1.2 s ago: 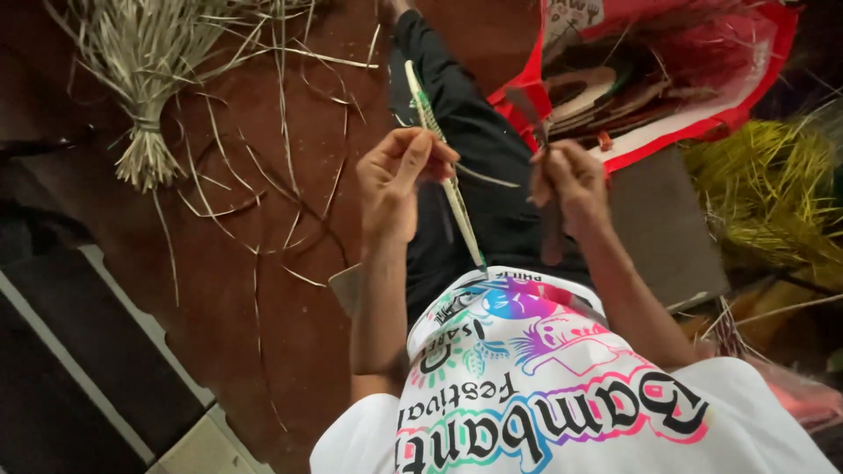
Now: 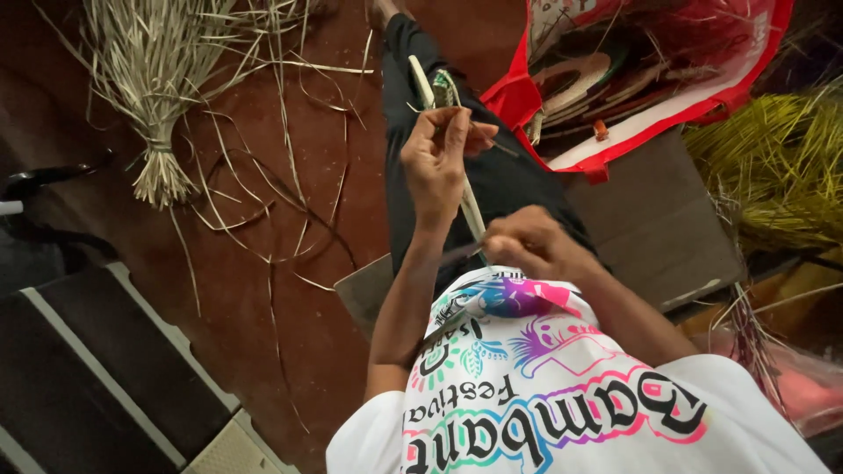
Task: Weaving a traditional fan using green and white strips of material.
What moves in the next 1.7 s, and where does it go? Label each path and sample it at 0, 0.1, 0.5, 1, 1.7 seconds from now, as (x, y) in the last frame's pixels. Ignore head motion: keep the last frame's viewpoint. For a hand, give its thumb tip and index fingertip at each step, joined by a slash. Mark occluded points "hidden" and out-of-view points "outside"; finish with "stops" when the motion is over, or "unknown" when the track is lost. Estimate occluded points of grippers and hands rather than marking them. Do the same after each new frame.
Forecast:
green and white woven fan: (450, 158) (449, 156) (454, 157) (441, 150) (430, 151)
dark knife: (507, 244) (568, 198) (638, 87) (532, 156) (502, 196)
thin white weaving strip: (497, 145) (496, 143) (506, 136) (520, 133) (472, 124)
left hand: (461, 115)/(469, 117) (461, 116)/(468, 115) (486, 116)/(493, 110) (465, 96)/(476, 86) (448, 95)/(458, 86)
right hand: (493, 240)/(502, 268) (562, 202)/(565, 226) (638, 86)/(633, 92) (522, 168)/(523, 163) (510, 165)/(500, 206)

